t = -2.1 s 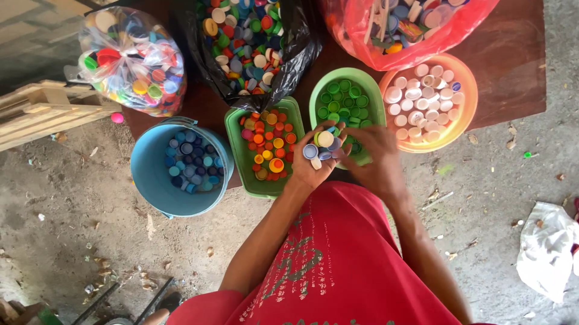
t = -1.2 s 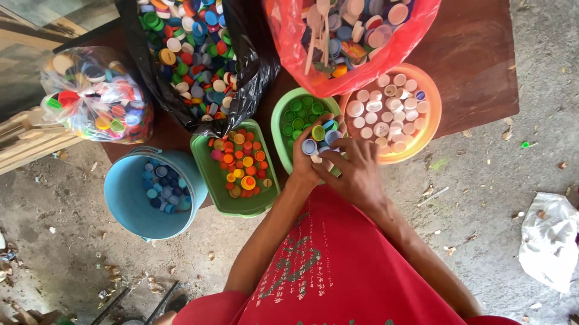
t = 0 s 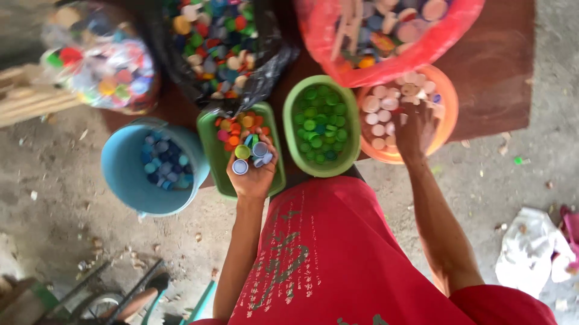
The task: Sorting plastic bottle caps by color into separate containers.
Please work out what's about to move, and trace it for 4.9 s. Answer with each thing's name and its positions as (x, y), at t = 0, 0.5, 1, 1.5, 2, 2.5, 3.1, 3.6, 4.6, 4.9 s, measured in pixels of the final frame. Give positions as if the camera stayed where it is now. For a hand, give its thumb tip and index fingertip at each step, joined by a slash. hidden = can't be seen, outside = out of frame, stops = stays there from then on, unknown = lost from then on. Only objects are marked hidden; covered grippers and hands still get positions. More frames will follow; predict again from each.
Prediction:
handful of mixed bottle caps: (252, 153) (197, 177) (184, 184) (178, 182) (172, 182) (129, 178) (128, 172) (124, 172) (161, 156) (233, 134)
left hand: (237, 146)/(245, 131) (182, 169)/(185, 157) (171, 178)/(173, 166) (164, 176)/(167, 164) (158, 178)/(159, 164) (116, 181)/(109, 169) (116, 174)/(109, 161) (112, 174)/(105, 163) (154, 155)/(154, 144) (224, 127)/(237, 116)
right hand: (393, 117)/(402, 106) (396, 116)/(409, 106) (388, 114)/(391, 105) (262, 164)/(260, 148) (169, 197)/(151, 186) (144, 196)/(135, 189) (134, 205)/(118, 208) (143, 196)/(122, 194) (155, 192)/(107, 182) (221, 165)/(192, 143)

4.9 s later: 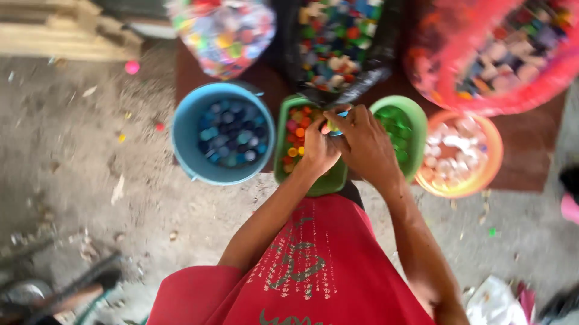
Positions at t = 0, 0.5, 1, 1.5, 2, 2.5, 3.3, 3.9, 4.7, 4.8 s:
handful of mixed bottle caps: (335, 123) (409, 124) (379, 114) (293, 122) (282, 125) (289, 129) (282, 137) (277, 144) hidden hidden
orange and black bottle cap: hidden (397, 123) (365, 118) (281, 130) (273, 131) hidden hidden hidden hidden hidden
left hand: (329, 114)/(347, 107) (407, 110)/(424, 109) (372, 102)/(389, 98) (283, 113)/(293, 109) (273, 115)/(285, 111) (279, 118)/(293, 113) (273, 124)/(285, 123) (271, 128)/(282, 133) (217, 126)/(204, 119) (197, 129)/(190, 120)
right hand: (340, 142)/(327, 113) (431, 157)/(427, 133) (412, 144)/(410, 113) (323, 138)/(309, 123) (298, 138)/(289, 121) (282, 142)/(280, 132) (317, 151)/(326, 140) (323, 137)/(315, 142) (321, 151)/(313, 157) (323, 151)/(313, 157)

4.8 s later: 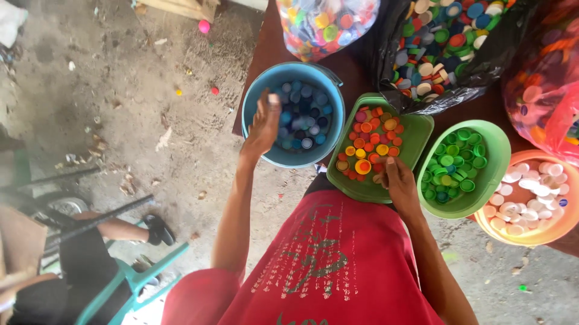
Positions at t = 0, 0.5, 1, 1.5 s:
orange and black bottle cap: hidden (435, 202) (478, 224) (489, 225)
left hand: (273, 101)/(262, 88) (418, 147)/(415, 134) (491, 232)/(496, 219) (495, 235)/(504, 222)
right hand: (391, 159)/(376, 161) (441, 190)/(424, 190) (496, 216)/(472, 204) (500, 213)/(471, 201)

